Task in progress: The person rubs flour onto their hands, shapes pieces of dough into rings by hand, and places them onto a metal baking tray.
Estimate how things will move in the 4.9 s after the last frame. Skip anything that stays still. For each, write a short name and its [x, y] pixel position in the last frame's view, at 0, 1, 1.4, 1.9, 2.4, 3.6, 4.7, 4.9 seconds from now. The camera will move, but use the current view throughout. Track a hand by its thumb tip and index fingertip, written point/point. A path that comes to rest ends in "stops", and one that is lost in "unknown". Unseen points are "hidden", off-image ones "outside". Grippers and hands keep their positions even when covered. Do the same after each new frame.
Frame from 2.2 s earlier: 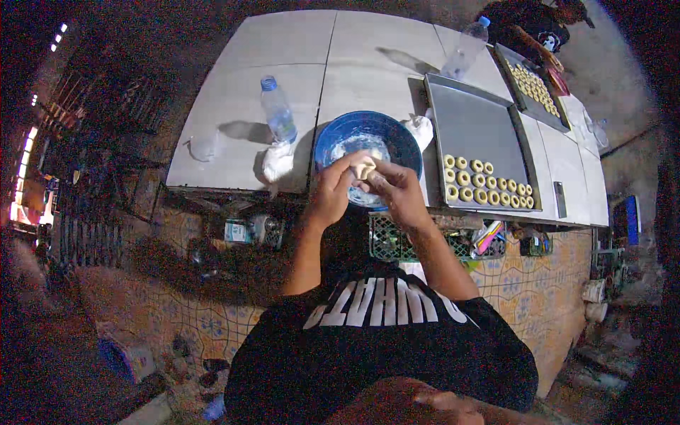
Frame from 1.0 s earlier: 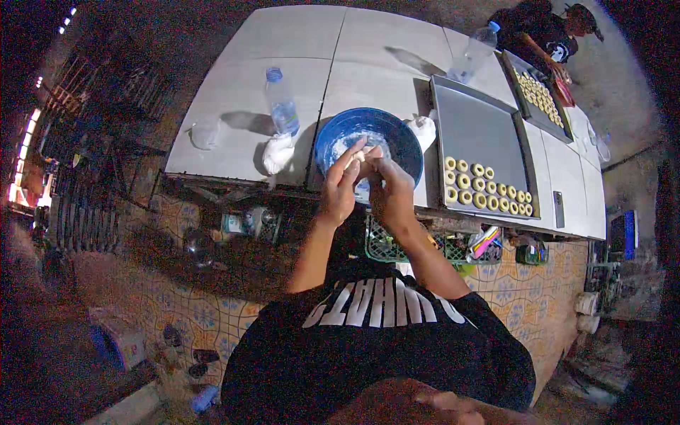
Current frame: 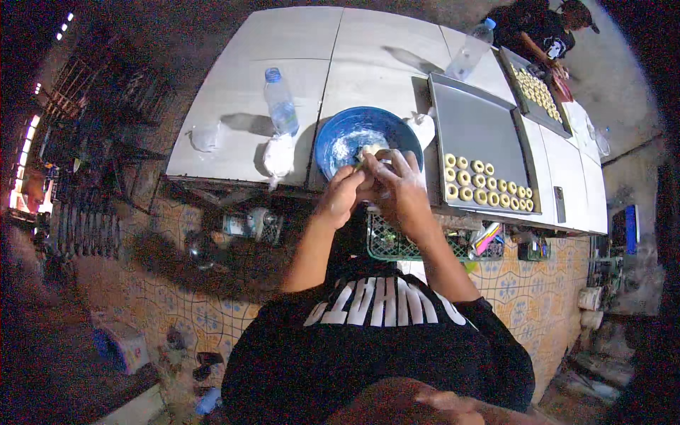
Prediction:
small piece of pale dough: [363, 161] [366, 169] [368, 172] [367, 161] [370, 152] [380, 157] hidden hidden
left hand: [363, 166]/[374, 162] [346, 160]/[350, 168] [356, 168]/[376, 178] [362, 163]/[367, 166] [369, 157]/[373, 149] [352, 153]/[360, 159] [351, 152]/[364, 78] [335, 147]/[365, 103]
right hand: [376, 195]/[368, 155] [370, 197]/[364, 147] [374, 191]/[366, 160] [375, 169]/[362, 150] [391, 153]/[379, 135] [385, 185]/[375, 153] [399, 188]/[400, 92] [402, 197]/[397, 87]

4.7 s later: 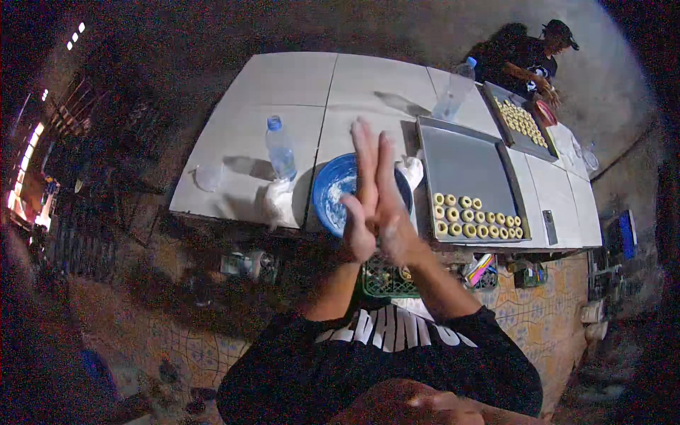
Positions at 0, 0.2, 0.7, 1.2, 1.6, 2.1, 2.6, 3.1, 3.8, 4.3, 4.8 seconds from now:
left hand: [345, 196]/[356, 128] [331, 191]/[357, 150] [351, 223]/[366, 156] [329, 231]/[357, 171] [383, 234]/[397, 156] [361, 237]/[385, 167] [320, 224]/[343, 162] [362, 221]/[369, 159] [357, 217]/[374, 156] [320, 199]/[340, 147] [332, 191]/[359, 149]
right hand: [386, 225]/[387, 140] [389, 232]/[384, 136] [378, 224]/[390, 140] [359, 218]/[379, 143] [419, 243]/[410, 160] [397, 216]/[410, 151] [367, 243]/[376, 169] [376, 290]/[389, 190] [381, 215]/[394, 148] [360, 223]/[365, 156] [353, 232]/[365, 163]

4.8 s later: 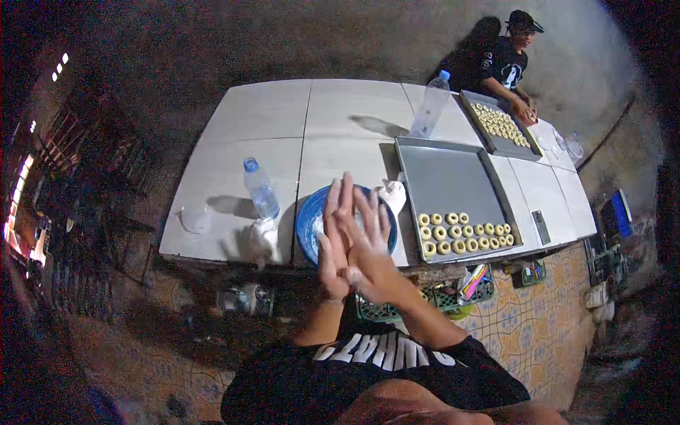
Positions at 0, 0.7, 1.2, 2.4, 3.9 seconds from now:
left hand: [311, 237]/[336, 188] [353, 211]/[356, 171] [389, 198]/[391, 150] [487, 254]/[463, 198] [535, 226]/[514, 190]
right hand: [336, 275]/[341, 204] [353, 255]/[356, 186] [411, 232]/[403, 158] [505, 267]/[474, 204] [554, 255]/[535, 186]

